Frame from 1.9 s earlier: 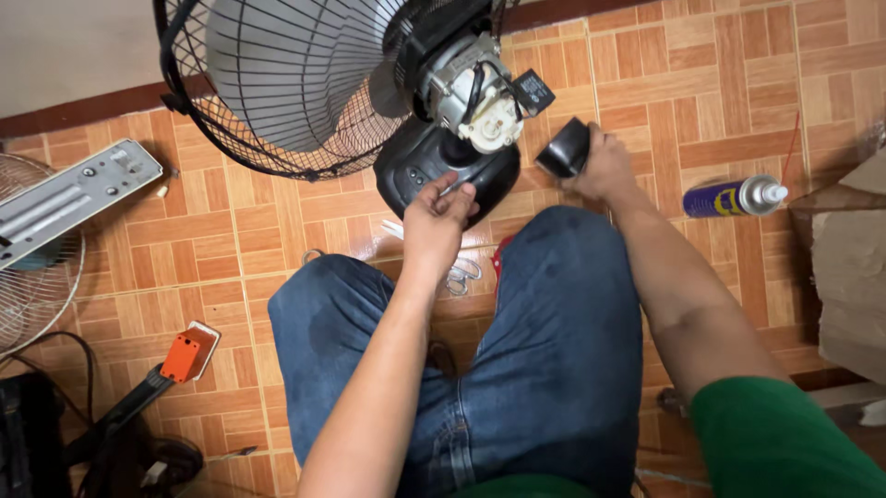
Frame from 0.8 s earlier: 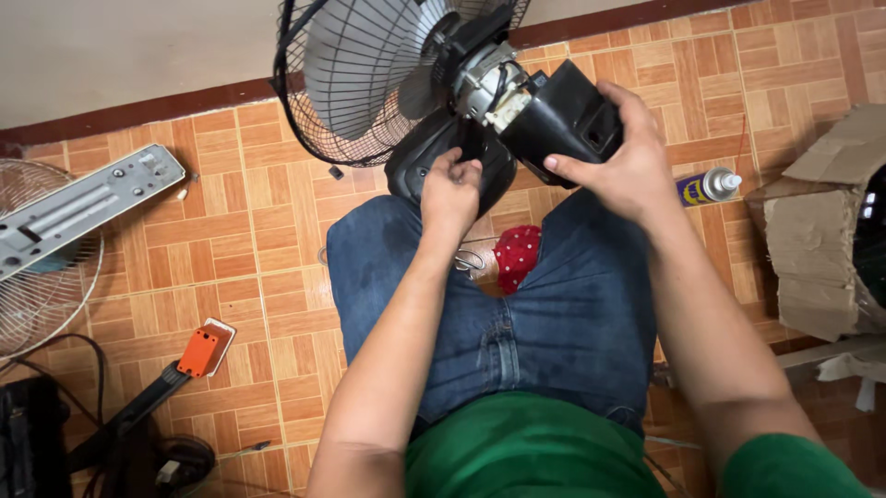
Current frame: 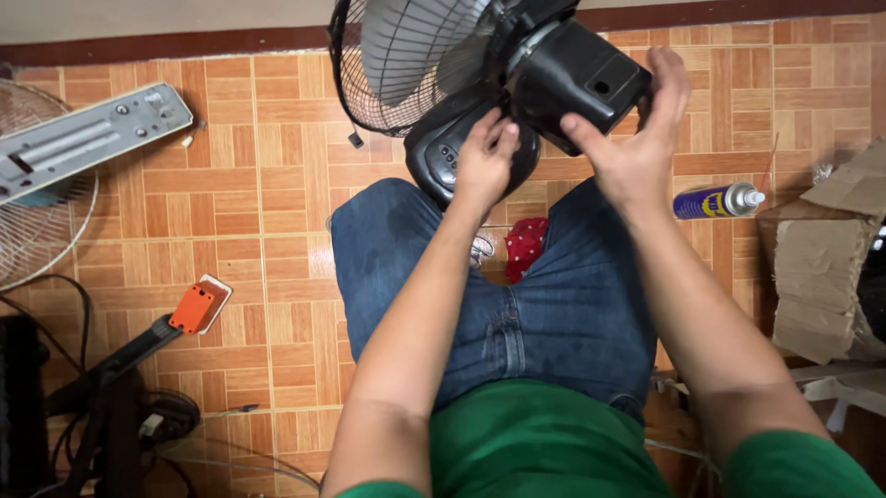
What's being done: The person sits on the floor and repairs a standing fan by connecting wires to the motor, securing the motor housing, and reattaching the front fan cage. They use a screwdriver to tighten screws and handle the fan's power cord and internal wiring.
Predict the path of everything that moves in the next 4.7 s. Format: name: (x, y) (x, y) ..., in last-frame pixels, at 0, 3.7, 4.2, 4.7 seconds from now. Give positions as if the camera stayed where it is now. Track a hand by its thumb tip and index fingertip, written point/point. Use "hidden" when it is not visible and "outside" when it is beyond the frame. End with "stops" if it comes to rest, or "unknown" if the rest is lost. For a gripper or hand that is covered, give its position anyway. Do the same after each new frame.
black standing fan: (464, 76) (460, 39) (430, 80) (471, 74)
black plastic motor cover: (579, 83) (528, 33) (500, 68) (518, 64)
right hand: (563, 130)/(654, 53) (504, 137)/(627, 6) (498, 89)/(491, 75) (527, 89)/(536, 55)

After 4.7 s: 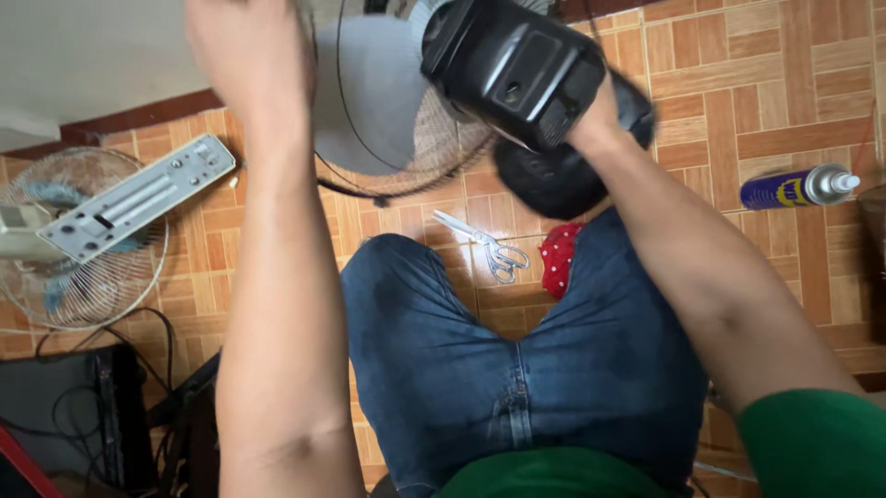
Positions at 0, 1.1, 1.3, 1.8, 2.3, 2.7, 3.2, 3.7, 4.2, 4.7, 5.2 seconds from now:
black standing fan: (464, 97) (530, 137) (522, 150) (515, 147) (514, 149) (521, 147) (526, 149) stops
black plastic motor cover: (523, 72) (478, 138) (488, 170) (486, 166) (489, 165) (494, 161) (502, 163) (506, 169) stops
left hand: outside (451, 174)/(402, 120) (507, 208)/(456, 123) (500, 210)/(465, 134) (500, 201)/(467, 132) (506, 199)/(474, 128) (506, 202)/(479, 132) (509, 208)/(488, 135) stops
right hand: (536, 97)/(543, 59) (565, 123)/(564, 100) (563, 130)/(554, 106) (557, 131)/(547, 109) (565, 133)/(551, 112) (568, 131)/(553, 114) (572, 132)/(559, 116) (568, 138)/(555, 122) (566, 141)/(553, 120) stops

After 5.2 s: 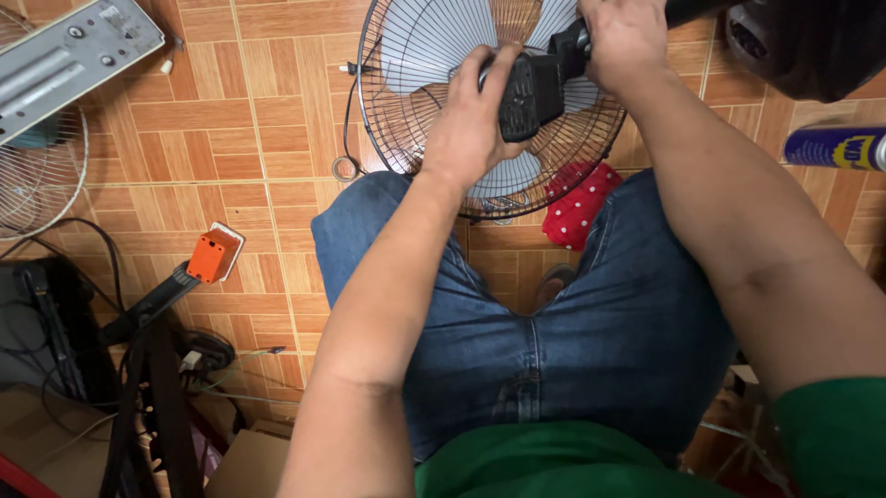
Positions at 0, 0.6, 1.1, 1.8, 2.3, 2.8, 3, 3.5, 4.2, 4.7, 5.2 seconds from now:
black standing fan: (559, 69) (562, 67) (563, 67) (577, 70) (578, 59) (585, 55) (571, 49) (559, 52) (540, 49) (549, 54) (568, 51)
black plastic motor cover: (529, 95) (530, 95) (532, 97) (545, 98) (534, 84) (536, 82) (528, 80) (534, 85) (526, 87) (527, 80) (533, 74)
red-handled screwdriver: hidden hidden hidden hidden outside outside hidden hidden hidden hidden (681, 221)
left hand: (521, 149)/(515, 46) (523, 146)/(516, 45) (526, 144)/(519, 44) (526, 151)/(523, 46) (532, 136)/(524, 33) (530, 135)/(521, 27) (530, 134)/(521, 29) (526, 134)/(513, 36) (521, 132)/(518, 33) (502, 118)/(510, 29) (534, 125)/(521, 21)
right hand: (596, 55)/(590, 20) (598, 52)/(591, 13) (596, 49)/(590, 17) (606, 68)/(614, 35) (863, 153)/(860, 149) (679, 153)/(684, 143) (671, 153)/(672, 149) (597, 74)/(596, 58) (523, 101)/(523, 79) (755, 126)/(748, 132) (679, 230)/(691, 236)

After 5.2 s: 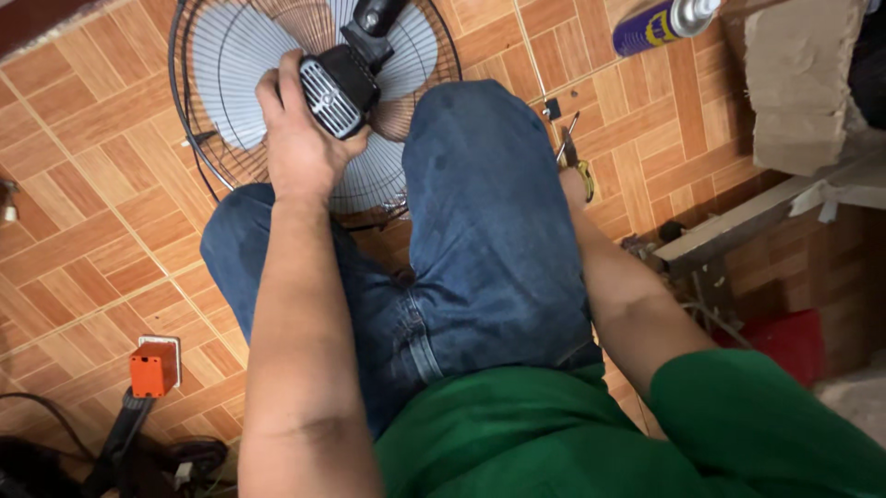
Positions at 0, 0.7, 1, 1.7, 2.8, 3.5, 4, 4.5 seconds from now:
black standing fan: (357, 58) (353, 60) (344, 66) (348, 64) (336, 69) (334, 66) stops
red-handled screwdriver: (563, 149) (484, 37) (349, 116) (340, 121) (223, 195) (223, 171) (225, 170) (201, 201)
right hand: (569, 157)/(581, 158) (520, 32)/outside (401, 86)/(419, 59) (388, 93)/(406, 66) (320, 136)/(276, 118) (291, 132)/(290, 72) (292, 143)/(326, 93) (276, 155)/(298, 111)

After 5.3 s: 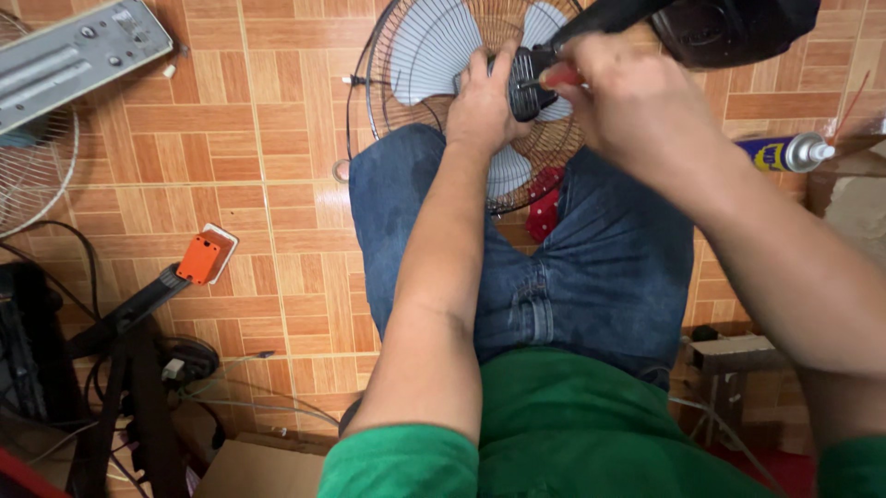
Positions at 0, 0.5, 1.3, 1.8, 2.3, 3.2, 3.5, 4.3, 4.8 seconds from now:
red-handled screwdriver: (554, 77) (547, 85) (553, 74) (546, 86) (545, 83) (526, 92) (543, 80) (528, 87) (551, 84)
right hand: (561, 82)/(587, 70) (550, 72)/(585, 69) (556, 73)/(578, 54) (545, 85)/(588, 73) (560, 67)/(593, 75) (553, 88)/(570, 72) (553, 105)/(574, 39) (578, 103)/(554, 72) (565, 102)/(577, 47)

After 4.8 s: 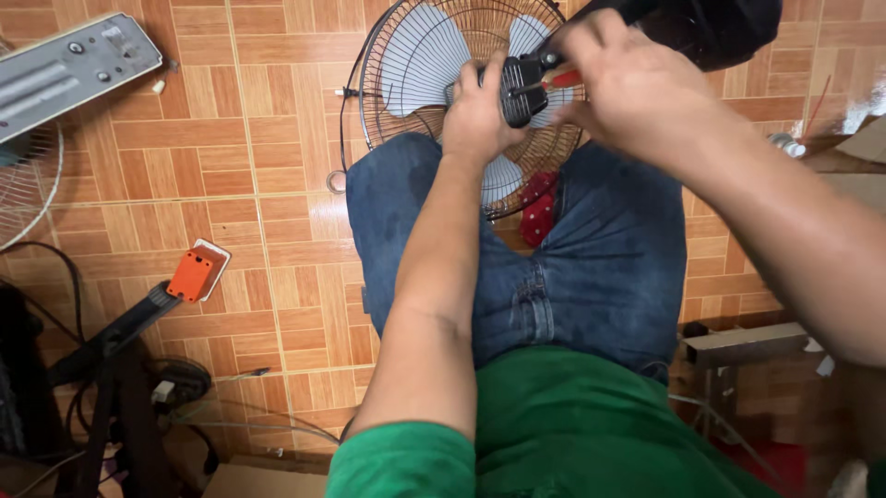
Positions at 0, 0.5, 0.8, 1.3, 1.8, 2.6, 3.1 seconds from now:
black standing fan: (530, 64) (529, 64) (537, 67) (539, 77) (550, 72) (525, 75) (524, 65)
black plastic motor cover: (522, 91) (517, 87) (521, 91) (515, 94) (502, 89) (498, 86) (497, 73)
red-handled screwdriver: (556, 82) (543, 88) (580, 101) (728, 39) hidden hidden (627, 180)
left hand: (522, 132)/(503, 47) (522, 133)/(501, 50) (525, 138)/(505, 54) (521, 136)/(503, 51) (538, 138)/(516, 42) (366, 93)/(348, 106) (393, 123)/(361, 119)
right hand: (561, 103)/(570, 51) (550, 74)/(572, 77) (592, 88)/(602, 82) (788, 57)/(780, 66) (638, 209)/(651, 209) (540, 125)/(530, 34) (493, 129)/(543, 34)

